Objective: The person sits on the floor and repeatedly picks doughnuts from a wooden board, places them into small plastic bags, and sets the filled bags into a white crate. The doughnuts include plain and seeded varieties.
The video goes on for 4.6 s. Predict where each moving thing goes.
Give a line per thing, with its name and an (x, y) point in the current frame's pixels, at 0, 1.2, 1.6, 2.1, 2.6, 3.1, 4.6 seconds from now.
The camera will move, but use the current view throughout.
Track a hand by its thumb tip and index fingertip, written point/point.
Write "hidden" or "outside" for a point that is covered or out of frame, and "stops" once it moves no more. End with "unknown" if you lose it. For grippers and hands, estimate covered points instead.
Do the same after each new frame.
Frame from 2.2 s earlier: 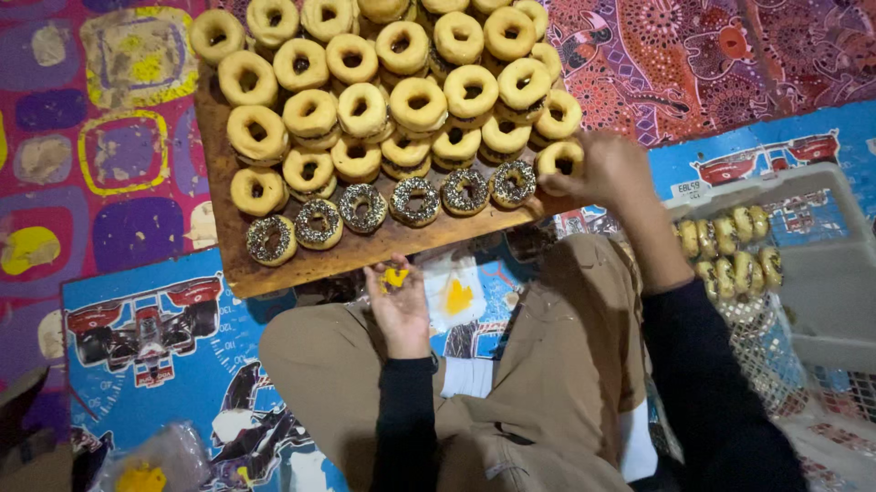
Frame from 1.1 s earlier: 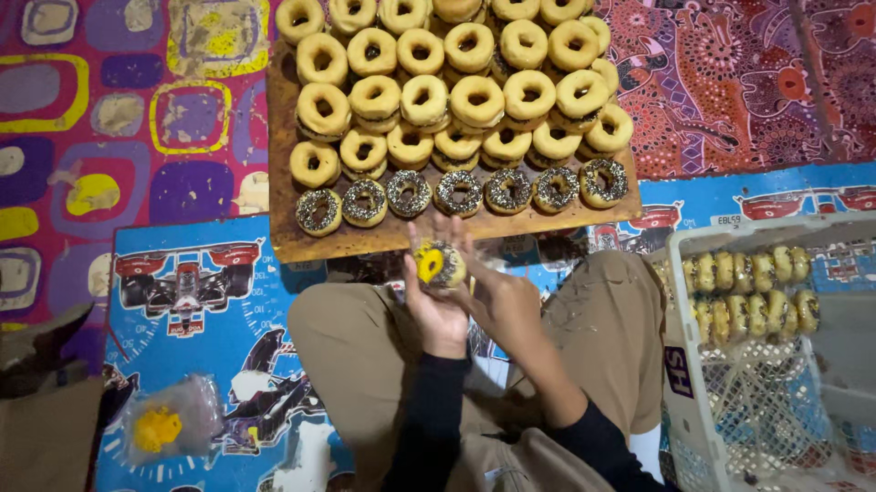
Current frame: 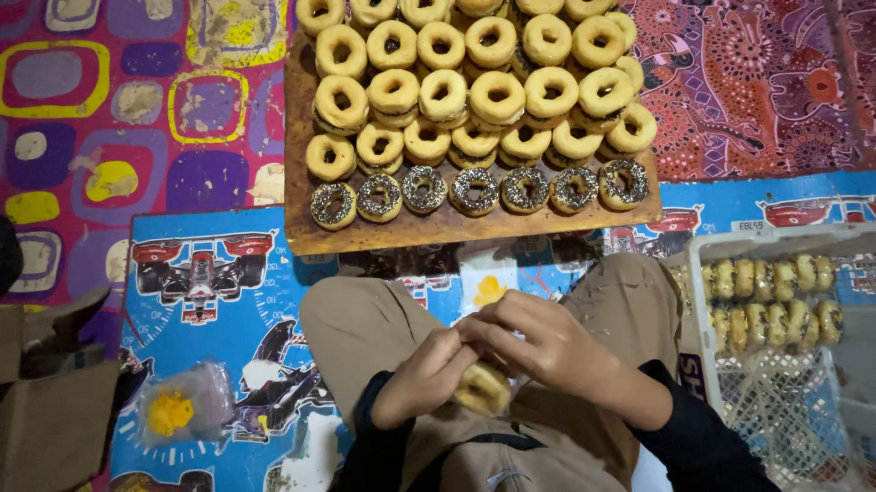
chocolate sprinkle doughnut: (482, 390) (423, 319) (439, 289) (380, 280) (429, 265) stops
chocolate sprinkle doughnut: (623, 183) (623, 183) (623, 183) (623, 183) (623, 183) (623, 183) (461, 282)
clear bag with yellow logo: (482, 390) (423, 315) (437, 293) (382, 280) (429, 265) stops
clear bag with yellow logo: (487, 287) (487, 287) (487, 287) (487, 287) (481, 286) (531, 271) (459, 268)
left hand: (473, 349)/(489, 346) (409, 300)/(431, 295) (407, 315)/(383, 279) (360, 282)/(354, 284) (415, 269)/(410, 271) (545, 297)/(546, 294) (435, 261)/(451, 240)
right hand: (483, 346)/(470, 317) (567, 280)/(560, 258) (422, 310)/(436, 248) (408, 270)/(405, 277) (485, 262)/(486, 245) (523, 305)/(518, 279) (486, 318)/(471, 308)

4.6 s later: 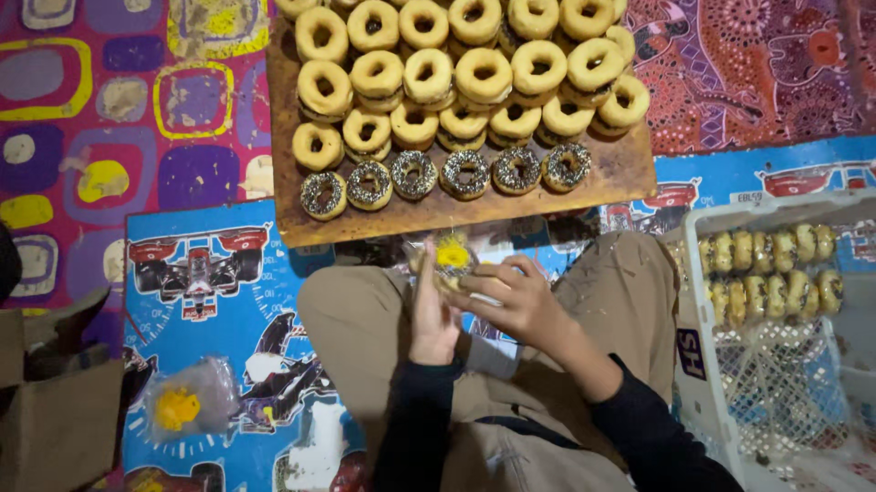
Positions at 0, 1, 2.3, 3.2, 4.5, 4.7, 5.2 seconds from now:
chocolate sprinkle doughnut: (449, 273) (400, 275) (427, 256) stops
chocolate sprinkle doughnut: (565, 167) (565, 167) (565, 167) (565, 167) (467, 318) (482, 339) (430, 336)
clear bag with yellow logo: (446, 260) (398, 276) (427, 255) stops
clear bag with yellow logo: (484, 277) (484, 277) (476, 280) (485, 260) (465, 314) (481, 336) (428, 329)
left hand: (423, 253)/(441, 231) (381, 303)/(366, 271) (420, 259)/(409, 261) (456, 265)/(461, 239) (430, 268)/(432, 250) (466, 314)/(473, 309) (424, 304)/(438, 297)
right hand: (475, 309)/(458, 300) (521, 301)/(503, 228) (486, 266)/(493, 256) (471, 318)/(483, 274) (455, 290)/(449, 273) (470, 305)/(464, 280) (532, 248)/(537, 232)

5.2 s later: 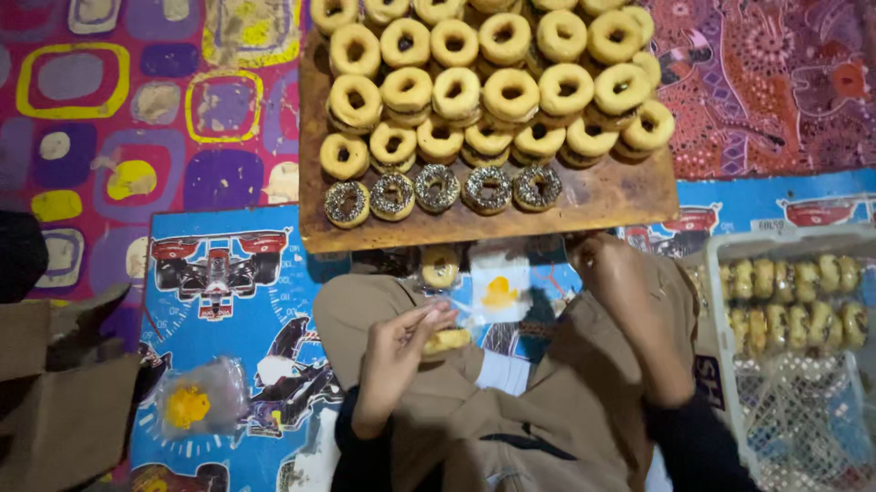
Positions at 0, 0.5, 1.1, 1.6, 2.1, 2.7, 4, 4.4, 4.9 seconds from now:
chocolate sprinkle doughnut: (439, 267) (439, 267) (439, 267) (439, 267) (461, 261) (786, 333) hidden hidden hidden
chocolate sprinkle doughnut: (445, 340) (476, 358) (424, 325) (374, 268) (443, 263) (779, 330) hidden hidden hidden
chocolate sprinkle doughnut: (537, 187) (537, 187) (537, 187) (537, 187) (537, 187) (537, 187) (537, 187) (537, 187) (512, 249)
clear bag with yellow logo: (439, 267) (439, 267) (439, 267) (439, 267) (461, 261) (786, 333) hidden hidden hidden
clear bag with yellow logo: (445, 335) (483, 359) (421, 329) (377, 273) (443, 261) (803, 323) hidden hidden hidden
clear bag with yellow logo: (500, 290) (500, 290) (500, 290) (500, 290) (500, 290) (500, 290) (495, 270) (480, 273) (412, 255)
left hand: (440, 309)/(455, 301) (454, 331)/(458, 336) (377, 315)/(377, 291) (354, 298)/(353, 294) (444, 252)/(431, 255) (598, 314)/(607, 283) (491, 270)/(488, 261) (456, 263)/(458, 248) (386, 255)/(407, 240)
right hand: (552, 255)/(558, 239) (490, 328)/(482, 306) (413, 320)/(414, 262) (411, 281)/(414, 288) (450, 258)/(466, 256) (725, 343)/(771, 327) (503, 292)/(499, 283) (486, 313)/(490, 278) (513, 267)/(549, 234)

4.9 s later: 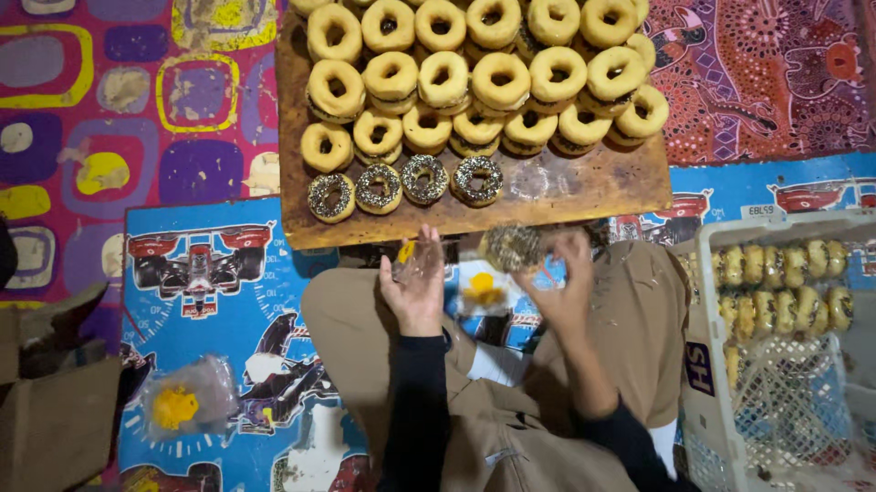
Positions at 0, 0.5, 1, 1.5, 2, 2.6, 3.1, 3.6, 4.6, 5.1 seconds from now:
chocolate sprinkle doughnut: (512, 249) (407, 259) (510, 354) (464, 341) (420, 328) (375, 309) (397, 281) (424, 248) stops
clear bag with yellow logo: (409, 254) (397, 255) (511, 357) (465, 344) (421, 331) (378, 312) (399, 283) (424, 248) stops
clear bag with yellow logo: (482, 287) (482, 287) (482, 287) (482, 287) (482, 287) (482, 287) (483, 281) (530, 323) (502, 302) (503, 273)
left hand: (384, 255)/(405, 239) (390, 263)/(401, 229) (484, 333)/(469, 323) (472, 367)/(474, 359) (396, 295)/(401, 294) (356, 318)/(354, 326) (438, 244)/(431, 234) (504, 272)/(522, 279) (498, 267)/(513, 277) (503, 285)/(500, 248)
right hand: (515, 268)/(552, 235) (446, 286)/(447, 260) (518, 316)/(519, 305) (493, 356)/(486, 339) (534, 310)/(537, 297) (438, 280)/(437, 288) (480, 229)/(488, 213) (529, 290)/(528, 257) (502, 321)/(514, 297) (487, 280)/(515, 220)

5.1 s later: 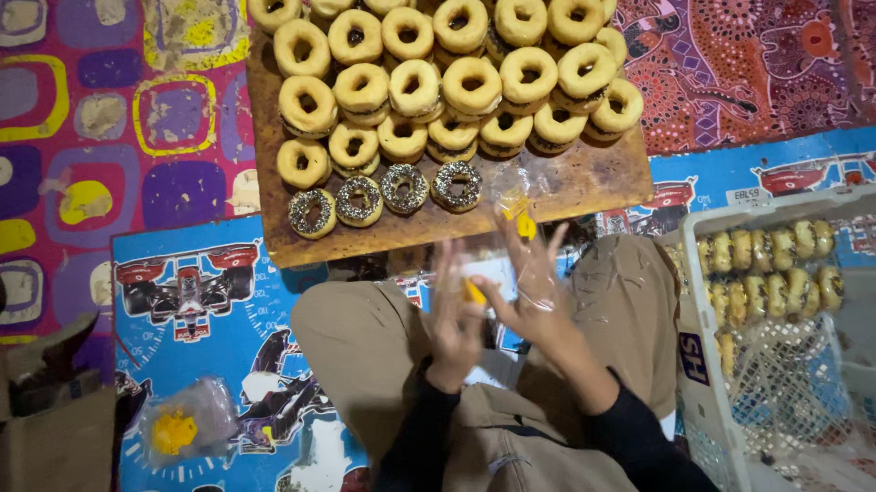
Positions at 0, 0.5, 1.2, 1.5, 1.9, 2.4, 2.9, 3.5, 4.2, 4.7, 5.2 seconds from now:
chocolate sprinkle doughnut: (457, 186) (456, 189) (377, 256) (415, 275) (447, 295) (407, 357) (379, 317) hidden hidden hidden hidden
chocolate sprinkle doughnut: (404, 189) (404, 189) (404, 189) (404, 189) (404, 189) (404, 189) (404, 189) (404, 189) (404, 189) (413, 198) (352, 267)
clear bag with yellow logo: (472, 290) (358, 256) (365, 255) (413, 280) (445, 304) (405, 358) (380, 321) hidden hidden hidden hidden
clear bag with yellow logo: (523, 223) (471, 298) (471, 298) (471, 298) (471, 298) (471, 298) (471, 298) (465, 287) (424, 271) (301, 274) (316, 281)
left hand: (478, 299)/(472, 262) (327, 263)/(342, 243) (374, 259)/(381, 219) (397, 282)/(376, 258) (449, 333)/(439, 333) (392, 344)/(391, 339) (361, 322)/(346, 316) (397, 259)/(383, 262) (410, 287)/(404, 258) (281, 278)/(304, 255) (334, 277)/(323, 232)
right hand: (464, 294)/(487, 232) (454, 212)/(483, 178) (416, 291)/(399, 248) (435, 296)/(430, 289) (477, 338)/(461, 324) (556, 268)/(550, 247) (407, 317)/(407, 332) (474, 278)/(480, 270) (441, 336)/(436, 281) (408, 226)/(432, 195) (384, 301)/(380, 260)

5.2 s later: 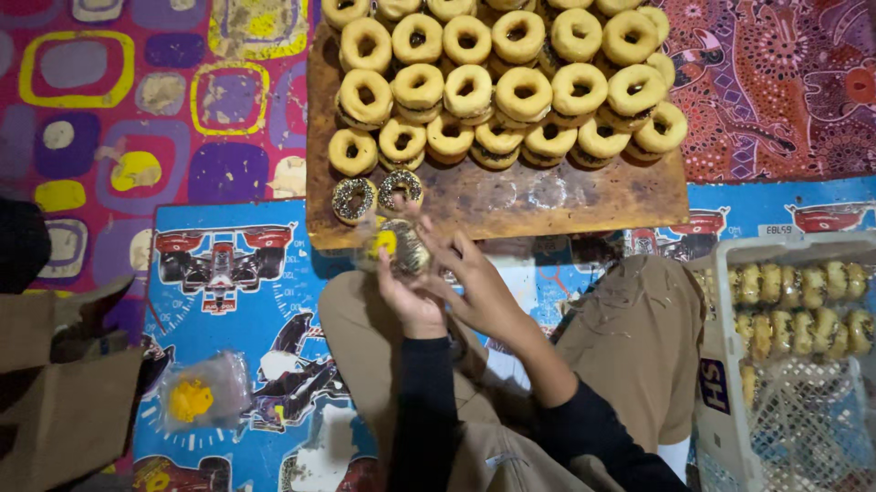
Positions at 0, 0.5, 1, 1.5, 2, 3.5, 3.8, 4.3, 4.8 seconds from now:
chocolate sprinkle doughnut: (401, 247) (499, 336) (487, 292) (455, 336) (409, 307) (858, 387) (821, 372) stops
clear bag with yellow logo: (387, 245) (509, 349) (513, 292) (459, 341) (409, 309) (863, 387) (824, 372) stops
left hand: (385, 254)/(375, 213) (462, 285)/(472, 285) (475, 336)/(477, 317) (435, 275)/(431, 279) (393, 311)/(386, 320) (648, 334)/(643, 295) (603, 313)/(600, 297) (574, 394)/(581, 385) (488, 308)/(487, 296)
right hand: (431, 281)/(432, 242) (499, 304)/(492, 293) (502, 332)/(501, 317) (490, 305)/(479, 276) (436, 305)/(440, 311) (818, 388)/outside (790, 363)/(854, 355) (582, 295)/(577, 286) (505, 286)/(507, 287)

